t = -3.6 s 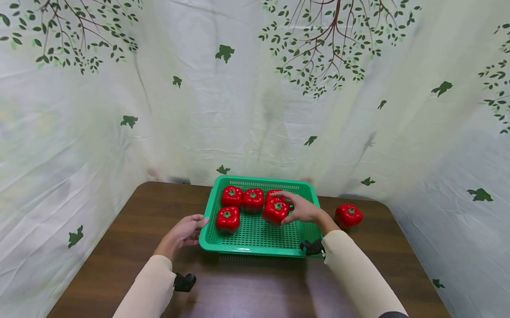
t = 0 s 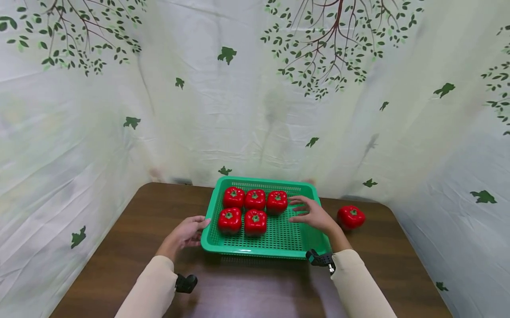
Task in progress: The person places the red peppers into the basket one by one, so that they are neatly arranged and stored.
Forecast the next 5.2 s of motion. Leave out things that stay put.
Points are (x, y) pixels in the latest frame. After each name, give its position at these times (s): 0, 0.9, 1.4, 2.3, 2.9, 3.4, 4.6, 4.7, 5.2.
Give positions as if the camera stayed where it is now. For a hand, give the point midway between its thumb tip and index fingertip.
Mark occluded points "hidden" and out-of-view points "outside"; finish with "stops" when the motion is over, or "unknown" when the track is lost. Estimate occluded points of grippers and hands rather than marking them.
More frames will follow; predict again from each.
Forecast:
red bell pepper: (351, 217) (351, 217) (351, 217) (350, 215) (348, 213) (349, 214) (347, 209) (347, 209) (342, 208)
right hand: (282, 208) (328, 206) (348, 208) (343, 212) (340, 215) (342, 216) (338, 209) (339, 208) (335, 207)

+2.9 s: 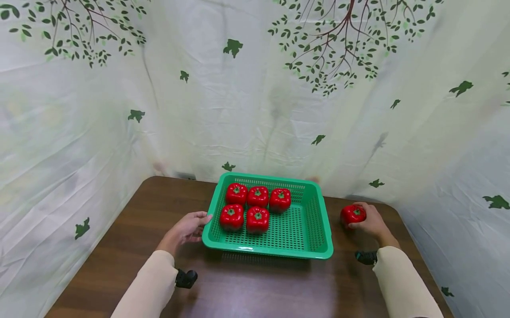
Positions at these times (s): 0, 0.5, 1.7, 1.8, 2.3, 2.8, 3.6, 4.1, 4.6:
red bell pepper: (353, 215) (354, 215) (352, 211) (352, 210) (347, 210) (332, 210) (305, 215) (293, 216) (288, 219)
right hand: (344, 215) (346, 216) (343, 209) (344, 209) (339, 207) (324, 209) (297, 214) (287, 215) (281, 218)

